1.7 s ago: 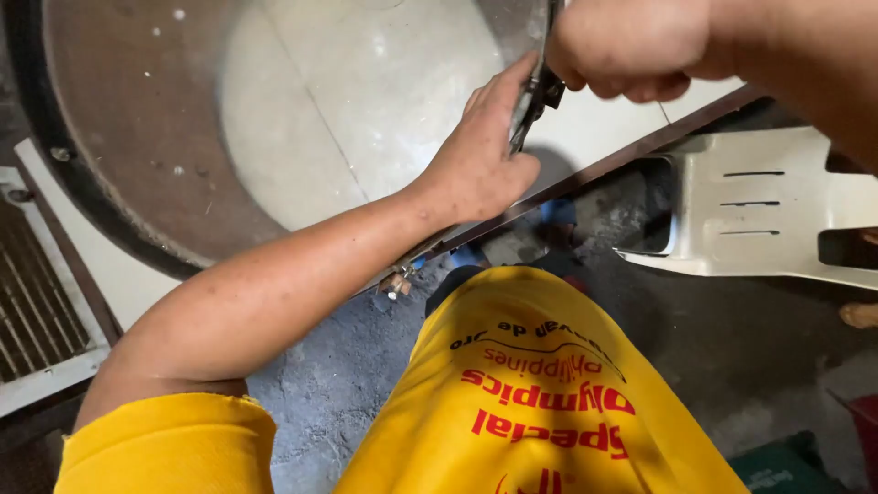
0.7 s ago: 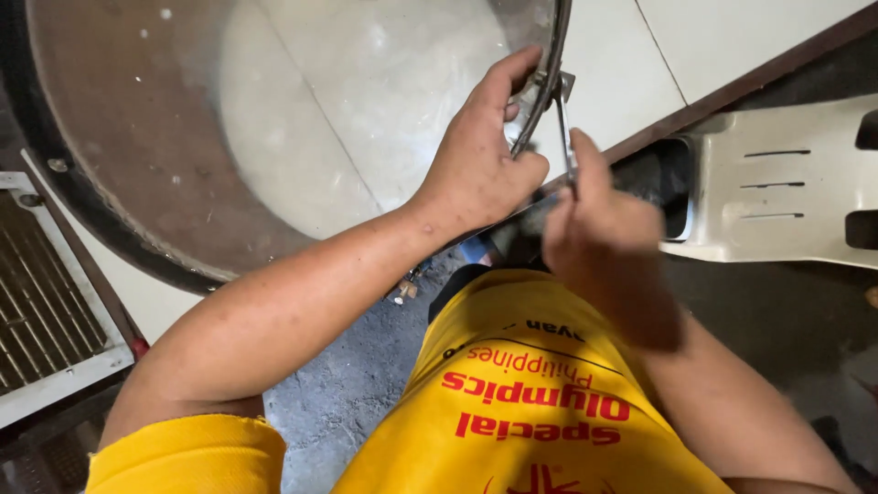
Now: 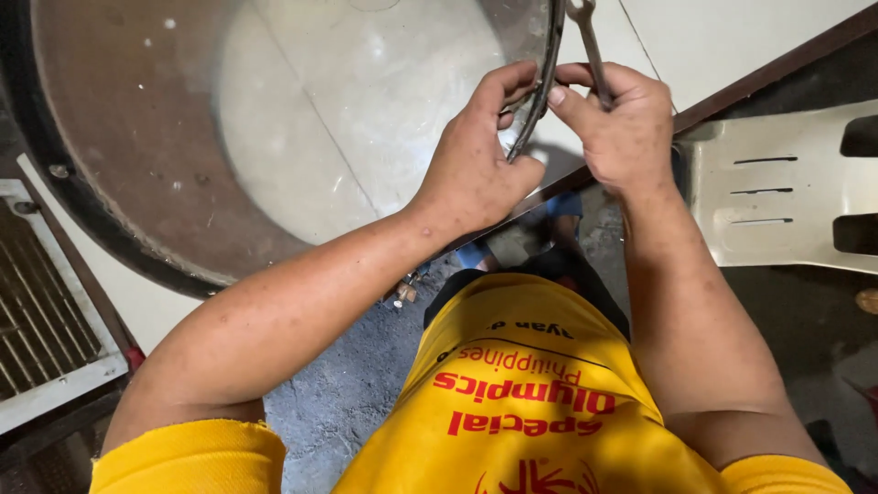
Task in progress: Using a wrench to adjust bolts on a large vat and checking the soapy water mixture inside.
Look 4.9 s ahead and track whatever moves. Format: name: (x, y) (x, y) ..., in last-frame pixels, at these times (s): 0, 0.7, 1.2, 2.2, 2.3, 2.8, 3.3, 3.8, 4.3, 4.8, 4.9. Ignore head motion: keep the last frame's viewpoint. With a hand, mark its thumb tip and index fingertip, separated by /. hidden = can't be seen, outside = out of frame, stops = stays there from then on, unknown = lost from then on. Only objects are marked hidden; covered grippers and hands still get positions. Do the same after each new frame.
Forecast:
metal wrench: (593, 55) (588, 48) (588, 55) (572, 55) (568, 67) (572, 68) (578, 71) (605, 105) (581, 83) (544, 106) (543, 105)
left hand: (530, 158)/(534, 66) (533, 159)/(532, 57) (533, 160)/(533, 59) (526, 162)/(532, 65) (523, 167)/(531, 72) (525, 160)/(532, 67) (532, 161)/(542, 77) (527, 163)/(536, 88) (521, 164)/(534, 87) (520, 158)/(534, 74) (518, 161)/(534, 72)
right hand: (552, 91)/(558, 72) (554, 92)/(562, 84) (559, 91)/(558, 82) (548, 100)/(553, 76) (549, 88)/(549, 76) (544, 92)/(551, 79) (571, 82)/(563, 58) (656, 108)/(618, 110) (657, 79)/(634, 85) (525, 181)/(548, 112) (539, 185)/(546, 117)

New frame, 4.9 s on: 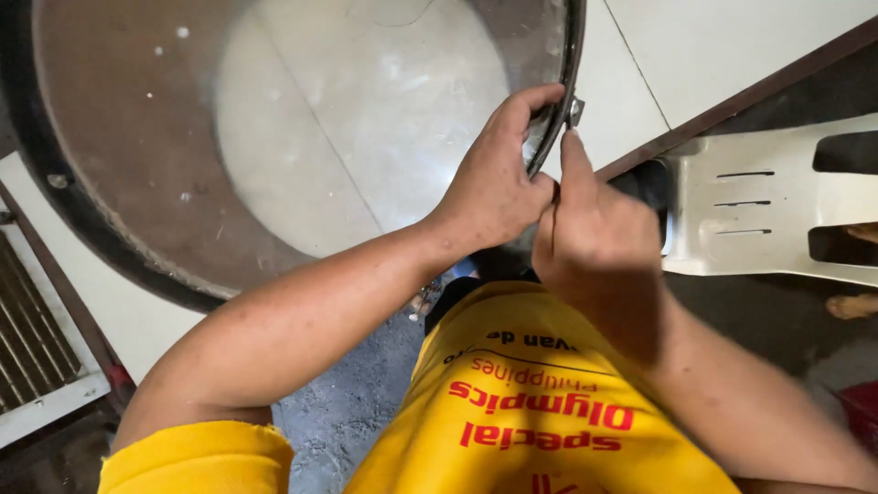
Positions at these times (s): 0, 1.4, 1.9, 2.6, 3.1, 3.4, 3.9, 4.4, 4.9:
metal wrench: (569, 125) (606, 74) (594, 92) (577, 91) (588, 94) (594, 96) (578, 99) (588, 96) (587, 99)
left hand: (539, 177)/(556, 93) (552, 160)/(553, 85) (549, 160)/(548, 70) (552, 158)/(552, 82) (549, 158)/(546, 71) (550, 165)/(556, 95) (550, 166)/(552, 73) (556, 157)/(545, 67) (568, 120)/(577, 59)
right hand: (565, 202)/(572, 137) (569, 110)/(581, 82) (570, 110)/(573, 92) (564, 117)/(570, 93) (559, 108)/(571, 93) (566, 108)/(581, 92) (554, 113)/(572, 84) (574, 109)/(572, 98) (574, 106)/(576, 104)

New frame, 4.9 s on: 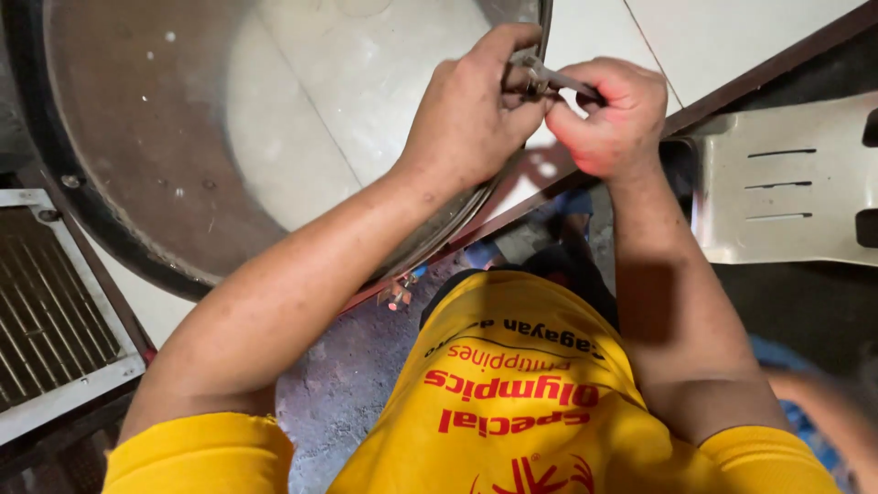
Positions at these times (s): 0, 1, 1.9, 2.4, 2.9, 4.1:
metal wrench: (562, 81) (599, 59) (540, 77) (594, 54) (601, 48) (553, 52)
left hand: (535, 105)/(540, 40) (526, 126)/(522, 65) (514, 155)/(511, 38) (518, 151)/(511, 55) (513, 150)/(524, 78) (518, 154)/(509, 50)
right hand: (550, 89)/(551, 87) (587, 96)/(583, 88) (542, 91)/(546, 75) (577, 83)/(582, 73) (589, 86)/(580, 94) (562, 79)/(603, 104)

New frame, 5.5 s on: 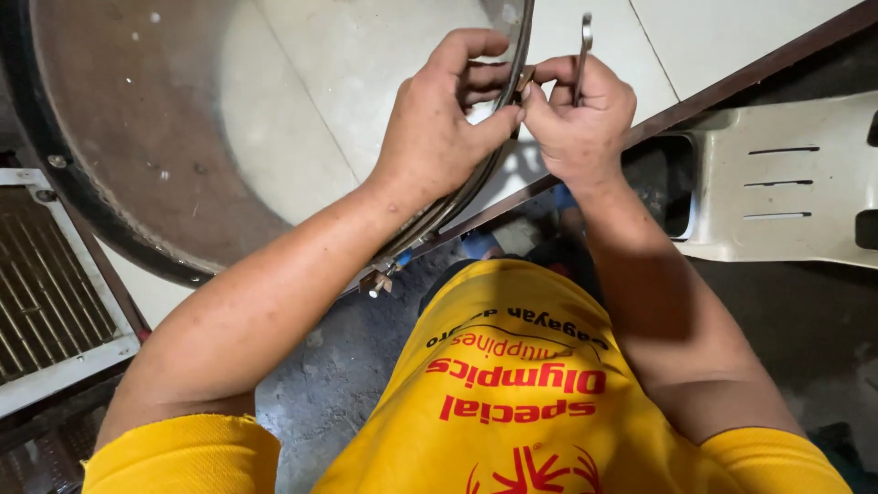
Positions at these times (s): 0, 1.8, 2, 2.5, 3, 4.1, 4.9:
metal wrench: (582, 62) (556, 78) (531, 100) (534, 147) (560, 61) (562, 117) outside
left hand: (519, 113)/(509, 48) (486, 100)/(516, 67) (489, 104)/(516, 60) (498, 100)/(513, 57) (504, 107)/(510, 61) (518, 104)/(534, 58) (514, 57)/(507, 34)
right hand: (528, 84)/(532, 78) (625, 99)/(570, 86) (543, 149)/(562, 141) (525, 181)/(536, 135) (522, 89)/(533, 75) (534, 87)/(541, 87) outside

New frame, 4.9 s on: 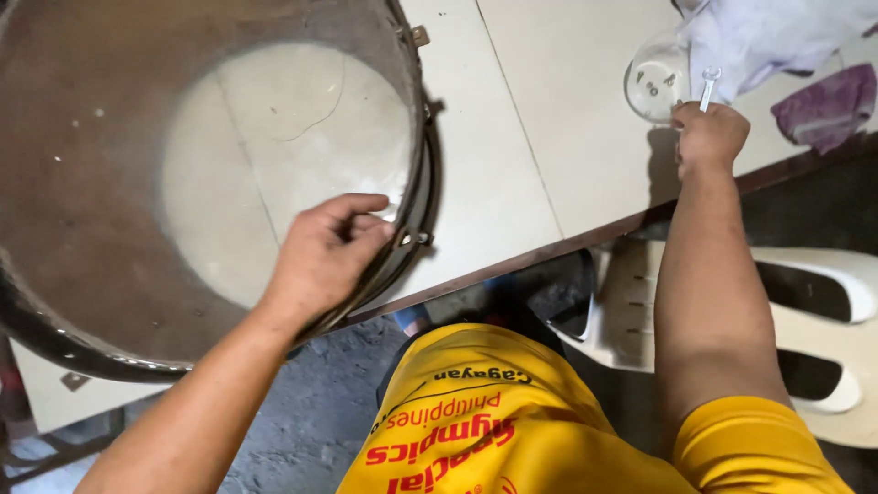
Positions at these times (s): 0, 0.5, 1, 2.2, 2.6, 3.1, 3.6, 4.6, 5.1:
metal wrench: (707, 93) (714, 69) (749, 67) (706, 242) (661, 239) (467, 222) (439, 221) (432, 71) (385, 67)
large round drum (vat) with metal rim: (206, 158) (206, 158) (206, 158) (206, 158) (206, 158) (206, 158) (206, 158) (270, 134) (248, 143)
left hand: (389, 228)/(390, 207) (386, 223)/(398, 221) (391, 241)/(394, 239) (659, 112)/(641, 121) (654, 165)/(648, 171) (426, 298)/(421, 287) (377, 272)/(370, 264) (252, 382)/(255, 373) (128, 387)/(131, 369)
right hand: (679, 112)/(682, 120) (683, 96)/(692, 87) (723, 82)/(726, 81) (687, 253)/(686, 251) (647, 254)/(648, 250) (433, 250)/(440, 216) (409, 242)/(419, 231) (406, 85)/(443, 110) (388, 72)/(404, 103)

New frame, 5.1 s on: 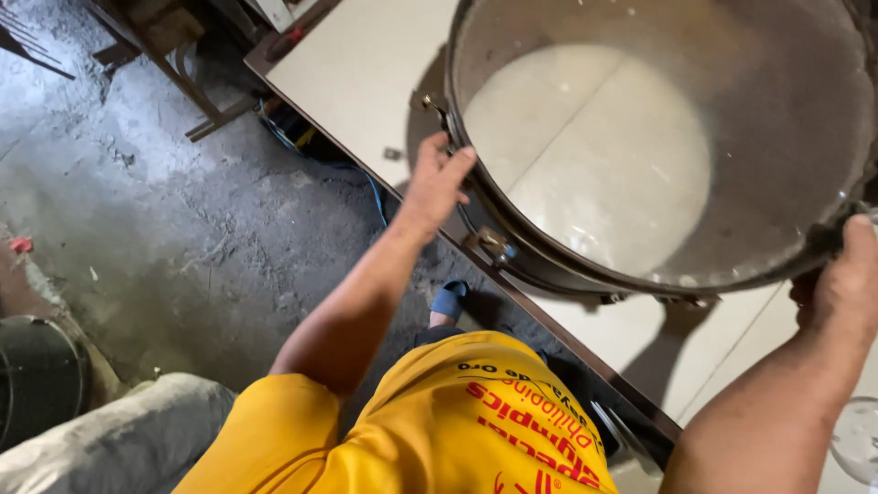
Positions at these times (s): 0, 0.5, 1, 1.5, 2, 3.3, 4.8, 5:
metal wrench: (851, 213) (802, 229) (755, 244) (670, 266) (677, 320) (638, 314) (665, 305) (623, 315)
large round drum (vat) with metal rim: (652, 123) (652, 114) (605, 99) (601, 82) (621, 88) (633, 102) (621, 97) (629, 90)
left hand: (472, 149)/(449, 135) (495, 159)/(450, 126) (432, 82)/(422, 49) (432, 4)/outside outside (644, 286)/(675, 265) (638, 255)/(685, 255) (639, 262)/(665, 260)
right hand: (861, 220)/(803, 238) (849, 211)/(839, 238) (728, 246)/(717, 278) (644, 256)/(621, 275) (647, 311)/(637, 319) (648, 338)/(632, 328) (692, 334)/(669, 332) (619, 340)/(600, 337)

